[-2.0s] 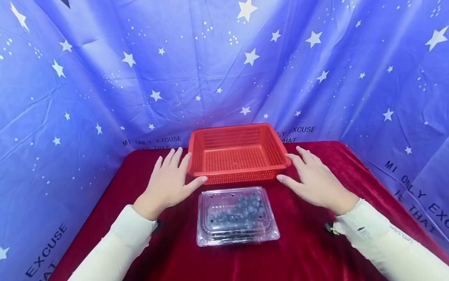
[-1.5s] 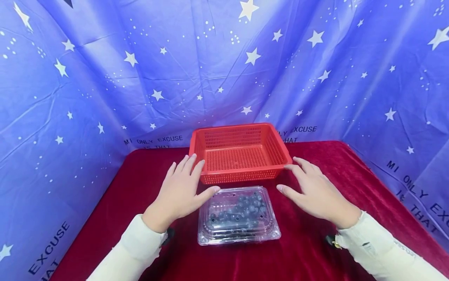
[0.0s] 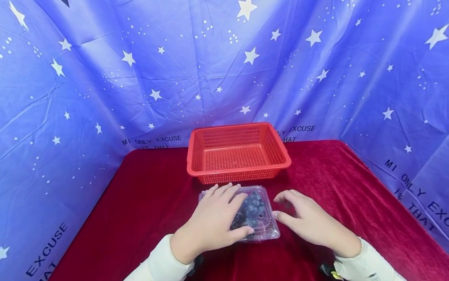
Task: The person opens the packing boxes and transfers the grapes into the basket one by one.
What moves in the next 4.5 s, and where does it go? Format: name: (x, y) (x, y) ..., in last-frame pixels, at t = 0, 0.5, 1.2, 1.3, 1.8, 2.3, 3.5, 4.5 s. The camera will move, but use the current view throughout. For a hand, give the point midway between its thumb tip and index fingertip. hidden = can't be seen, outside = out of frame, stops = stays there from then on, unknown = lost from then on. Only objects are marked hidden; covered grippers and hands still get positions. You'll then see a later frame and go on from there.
left hand: (256, 213) (269, 226) (279, 238) (279, 238) (278, 239) (273, 235) (272, 233) (274, 230)
right hand: (279, 209) (284, 217) (285, 228) (285, 230) (288, 236) (282, 236) stops

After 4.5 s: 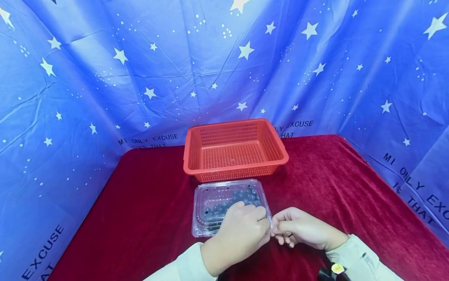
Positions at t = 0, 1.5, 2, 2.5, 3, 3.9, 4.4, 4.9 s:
left hand: (271, 228) (229, 231) (214, 232) (201, 231) (196, 231) (199, 227) (199, 225) (197, 219)

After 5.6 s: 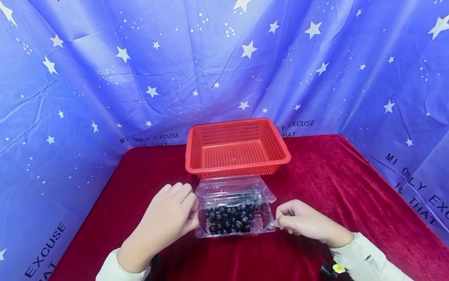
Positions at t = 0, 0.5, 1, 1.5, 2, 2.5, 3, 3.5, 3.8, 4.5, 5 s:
left hand: (197, 208) (197, 200) (197, 187) (198, 179) (198, 169) (199, 165) (199, 166) stops
right hand: (287, 228) (281, 219) (274, 203) (268, 193) (268, 193) (266, 194) (264, 201) (262, 201) (262, 199) (257, 197) (256, 197)

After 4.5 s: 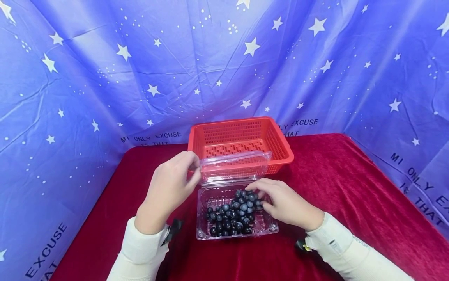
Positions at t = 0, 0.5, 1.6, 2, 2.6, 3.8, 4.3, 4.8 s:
right hand: (260, 197) (258, 197) (261, 229) (260, 229) (259, 227) (263, 222) (261, 219) (261, 216)

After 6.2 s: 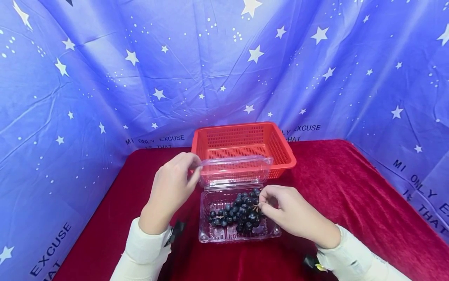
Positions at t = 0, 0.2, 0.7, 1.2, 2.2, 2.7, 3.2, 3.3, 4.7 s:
bunch of glossy black grapes: (248, 219) (249, 218) (253, 213) (258, 205) (268, 194) (275, 189) (279, 183) (281, 181) (289, 152)
right hand: (269, 207) (271, 205) (274, 201) (278, 197) (287, 186) (295, 181) (300, 176) (302, 175) (309, 142)

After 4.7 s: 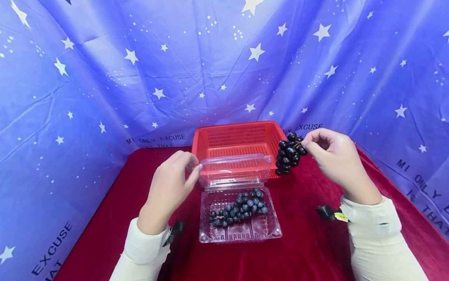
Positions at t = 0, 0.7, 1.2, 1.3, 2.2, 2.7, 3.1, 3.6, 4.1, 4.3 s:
bunch of glossy black grapes: (290, 152) (287, 147) (283, 146) (282, 146) (278, 149) (276, 152) (274, 154) (272, 157) stops
right hand: (310, 142) (308, 139) (302, 140) (301, 140) (296, 144) (293, 148) (289, 151) (286, 155) (284, 158) (283, 158)

